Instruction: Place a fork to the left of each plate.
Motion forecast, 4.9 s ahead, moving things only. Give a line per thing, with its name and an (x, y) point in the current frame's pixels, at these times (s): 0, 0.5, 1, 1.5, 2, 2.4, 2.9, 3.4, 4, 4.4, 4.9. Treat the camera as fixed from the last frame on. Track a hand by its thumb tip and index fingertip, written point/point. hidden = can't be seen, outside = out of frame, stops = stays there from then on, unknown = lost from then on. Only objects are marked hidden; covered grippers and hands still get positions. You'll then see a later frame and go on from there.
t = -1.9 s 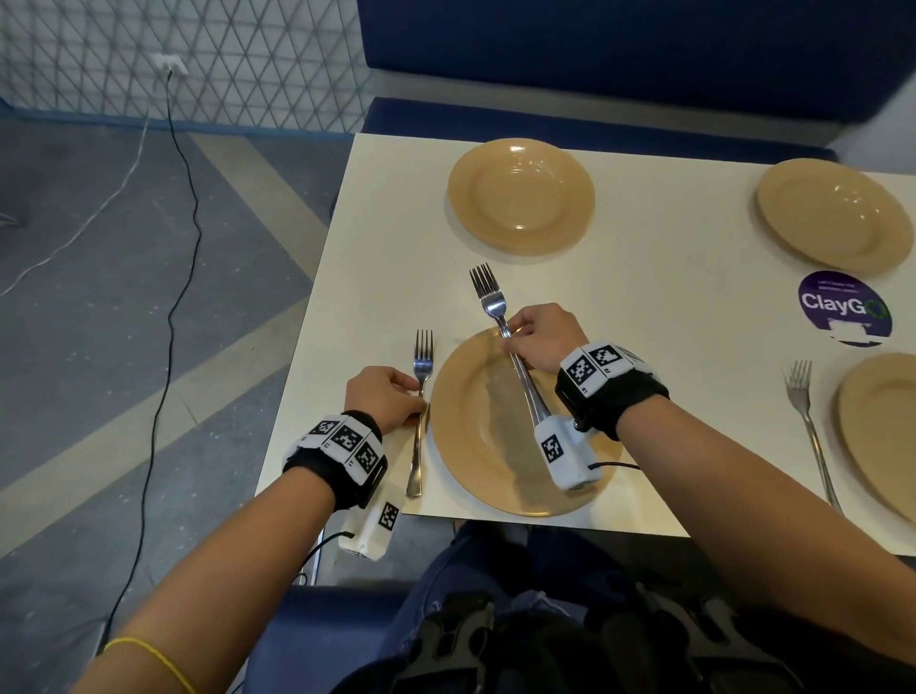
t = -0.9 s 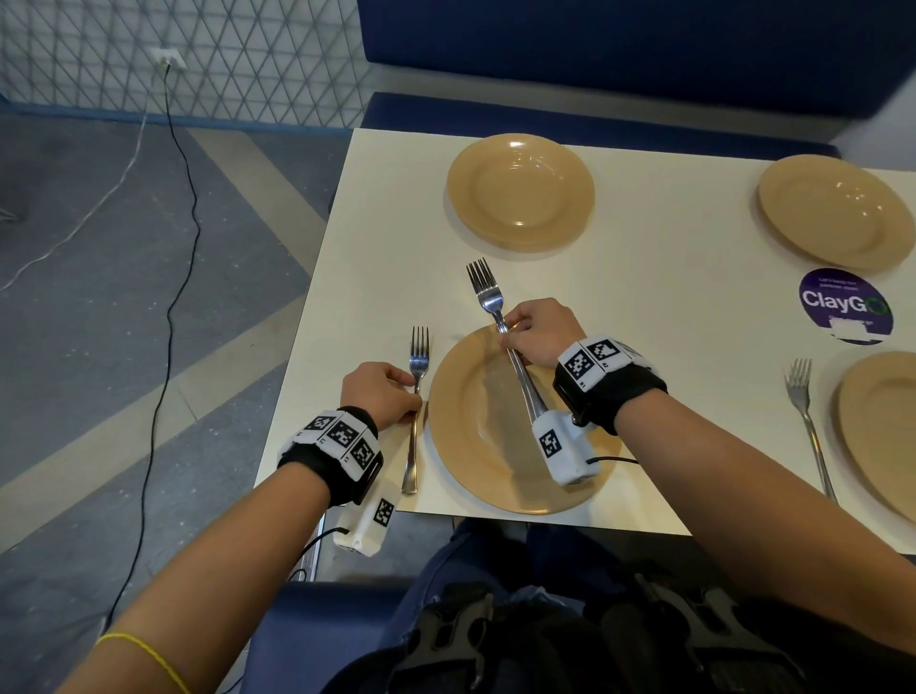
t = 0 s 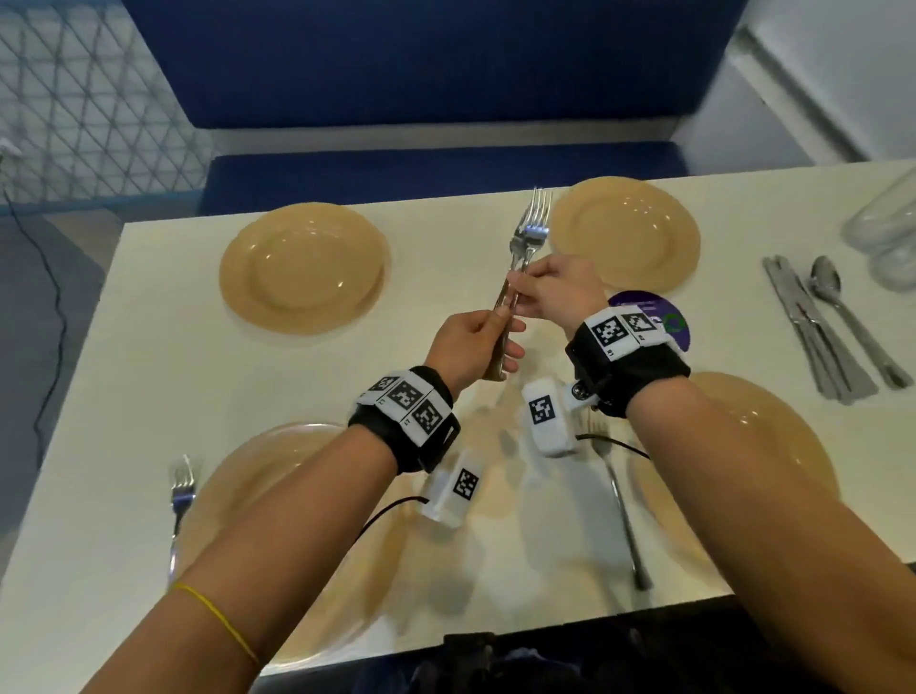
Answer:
silver fork: (515, 283) (670, 263) (707, 252) (703, 240) (697, 235) (692, 234) (693, 232) (698, 227) stops
silver fork: (512, 289) (670, 251) (673, 199) (675, 198) (682, 199) (676, 202) (671, 205) (676, 208) (593, 235) (426, 258) (405, 253)
left hand: (505, 304)/(521, 330) (639, 271)/(643, 296) (642, 218)/(650, 228) (648, 209)/(635, 215) (652, 218)/(645, 220) (647, 220)/(640, 222) (642, 221)/(635, 224) (644, 225)/(640, 228) (559, 241)/(542, 243) (381, 241)/(371, 234) (410, 261)/(420, 275)
right hand: (509, 280)/(522, 283) (665, 277)/(652, 263) (716, 256)/(713, 254) (709, 236)/(706, 229) (713, 233)/(698, 229) (702, 234)/(690, 224) (705, 232)/(691, 223) (702, 218)/(699, 207) (565, 258)/(553, 258) (430, 282)/(427, 268) (428, 270)/(415, 271)

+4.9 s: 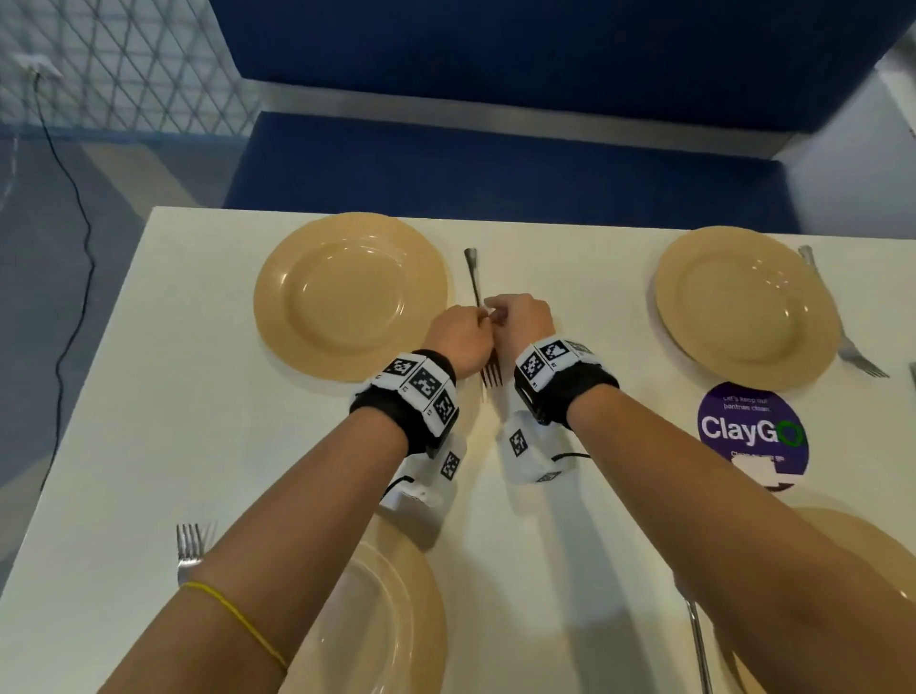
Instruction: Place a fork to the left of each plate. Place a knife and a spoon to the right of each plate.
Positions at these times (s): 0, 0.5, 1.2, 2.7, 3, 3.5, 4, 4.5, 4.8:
silver table knife: hidden hidden hidden (887, 442) (901, 449) (866, 437) (842, 525) (841, 550) (846, 554)
left hand: (482, 313)/(488, 326) (487, 300)/(483, 313) (482, 290)/(482, 270) outside outside outside outside outside outside
right hand: (499, 323)/(481, 317) (498, 309)/(479, 298) (506, 319)/(512, 291) outside outside outside outside outside outside

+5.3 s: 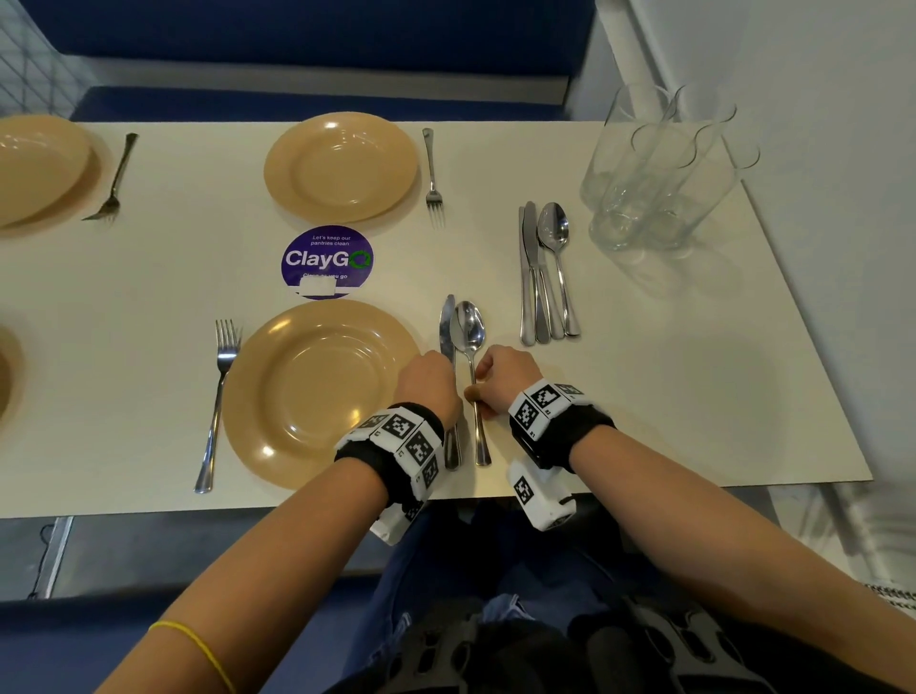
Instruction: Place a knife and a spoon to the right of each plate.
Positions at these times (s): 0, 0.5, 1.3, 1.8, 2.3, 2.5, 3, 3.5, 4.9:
silver table knife: (524, 275) (524, 275) (524, 275) (524, 275) (535, 272) (534, 270) (507, 250) (211, 213) (49, 384)
silver spoon: (561, 268) (561, 268) (561, 268) (561, 268) (561, 271) (564, 268) (551, 249) (290, 209) (84, 385)
left hand: (448, 386)/(440, 374) (446, 382)/(440, 370) (451, 387)/(440, 375) (516, 277)/(505, 265) (542, 259)/(530, 264) (546, 263)/(533, 257) (512, 240)/(505, 260) (220, 200)/(226, 215) (57, 388)/(47, 357)
right hand: (461, 394)/(474, 379) (460, 390)/(469, 375) (462, 392)/(471, 374) (554, 278)/(553, 276) (557, 274)/(563, 281) (550, 277)/(563, 272) (543, 260)/(548, 266) (284, 227)/(284, 222) (52, 403)/(83, 389)

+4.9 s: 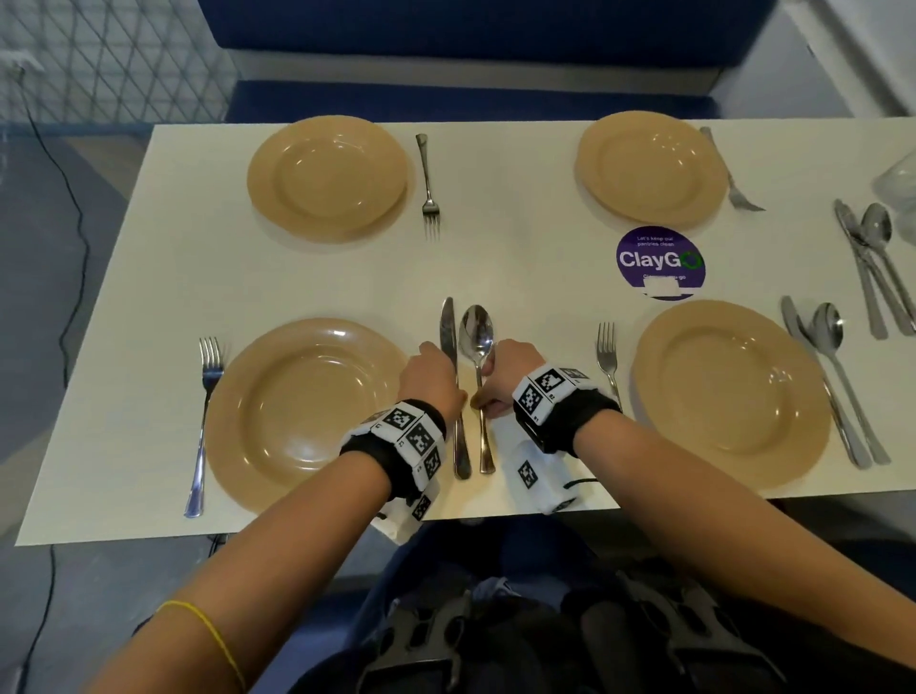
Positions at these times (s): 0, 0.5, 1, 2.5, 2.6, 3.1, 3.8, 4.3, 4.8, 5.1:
silver table knife: (455, 388) (441, 397) (436, 400) (434, 400) (434, 399) (422, 427) stops
silver spoon: (479, 388) (471, 401) (460, 403) (458, 399) (458, 398) (441, 436) stops
silver table knife: (876, 268) (876, 268) (876, 268) (876, 268) (876, 268) (876, 268) (876, 268) (878, 268) (865, 258) (807, 216)
silver spoon: (892, 263) (892, 263) (892, 263) (892, 263) (892, 263) (892, 263) (892, 263) (883, 272) (903, 266) (870, 219)
left hand: (462, 391)/(434, 361) (445, 406)/(427, 377) (436, 414)/(428, 397) (433, 413)/(432, 405) (433, 411)/(432, 405) (504, 312)/(495, 281) (891, 260)/(876, 267) (886, 264)/(886, 259) (883, 257)/(875, 265) (834, 207)/(813, 229)
right hand: (468, 407)/(482, 392) (470, 412)/(476, 403) (458, 415)/(464, 404) (458, 413)/(462, 391) (456, 413)/(460, 391) (527, 302)/(536, 289) (905, 274)/(904, 268) (889, 276)/(884, 278) (899, 273)/(904, 281) (863, 229)/(861, 228)

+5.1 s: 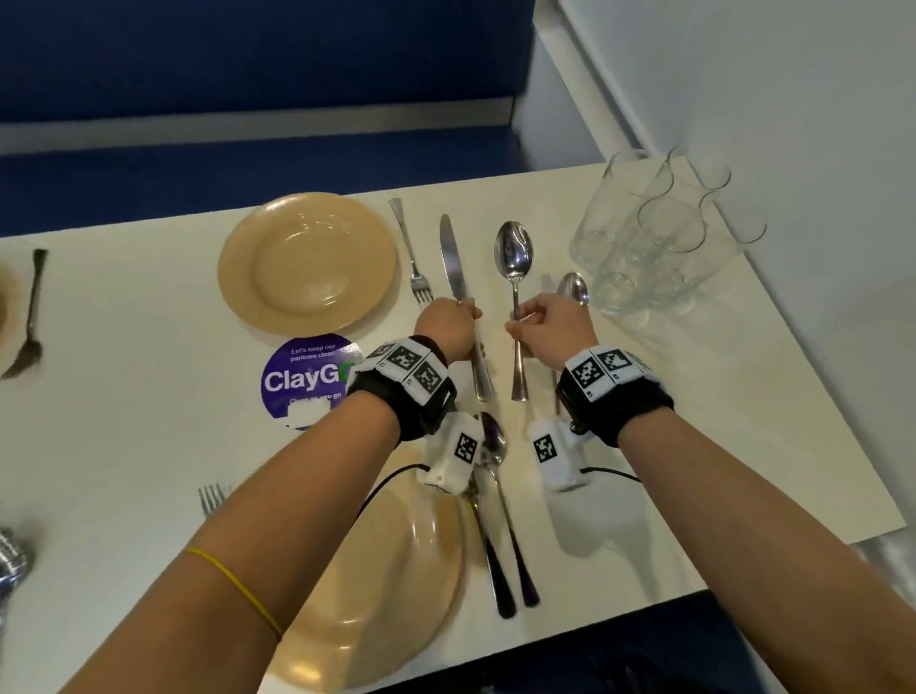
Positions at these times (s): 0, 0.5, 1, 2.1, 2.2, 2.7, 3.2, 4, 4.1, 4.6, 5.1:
silver table knife: (464, 308) (188, 334) (38, 340) (109, 260) (150, 244) (176, 259) (190, 290) (199, 293) stops
silver spoon: (517, 309) (195, 312) (129, 349) (82, 304) (77, 301) (159, 304) (150, 306) (179, 291) stops
left hand: (471, 303)/(474, 320) (177, 335)/(207, 359) (22, 331)/(64, 356) (85, 266)/(69, 265) (81, 248)/(73, 248) (161, 297)/(147, 291) (151, 303)/(146, 277) (174, 287)/(178, 263) stops
right hand: (505, 324)/(511, 320) (171, 339)/(183, 345) (116, 349)/(123, 344) (94, 261)/(108, 262) (110, 249)/(128, 252) (156, 251)/(174, 243) (185, 277)/(197, 267) (192, 274)/(201, 266) stops

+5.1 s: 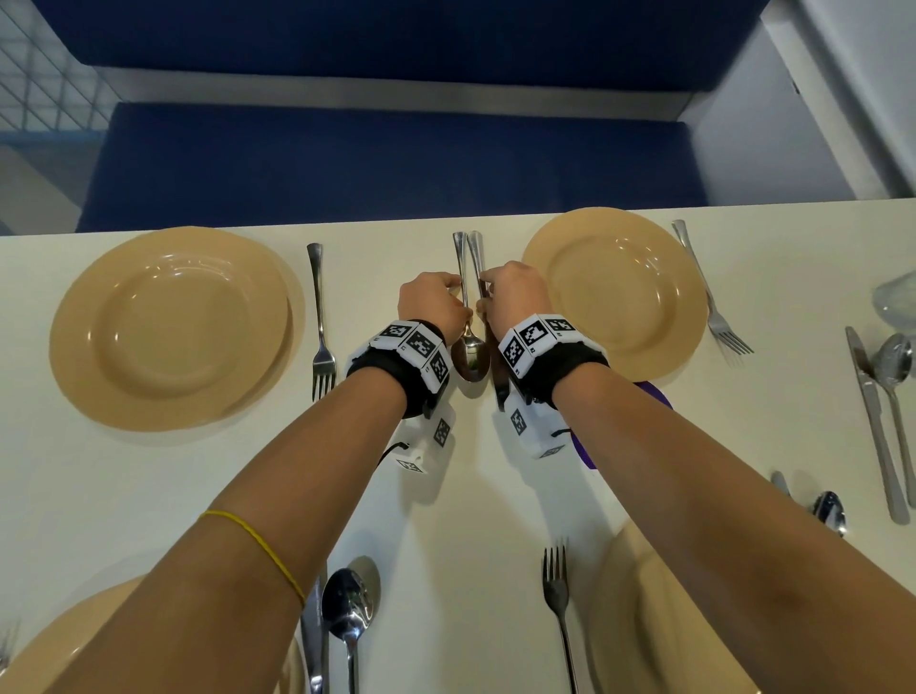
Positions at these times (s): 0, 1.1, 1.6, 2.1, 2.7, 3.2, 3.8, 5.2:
silver table knife: (876, 424) (876, 424) (880, 425) (872, 423) (694, 335) (382, 381) (7, 359) outside
silver spoon: (899, 412) (899, 412) (899, 418) (899, 421) (761, 344) (437, 397) (184, 372) (1, 385)
left hand: (467, 308)/(458, 279) (902, 432)/(875, 432) (896, 420)/(893, 426) (883, 420)/(887, 427) (702, 362)/(690, 365) (369, 406)/(378, 408) outside/(55, 380) outside
right hand: (486, 294)/(486, 282) (915, 425)/(915, 410) (905, 429)/(900, 434) (898, 427)/(905, 442) (743, 364)/(755, 371) (427, 400)/(424, 396) (185, 381)/(186, 375) outside

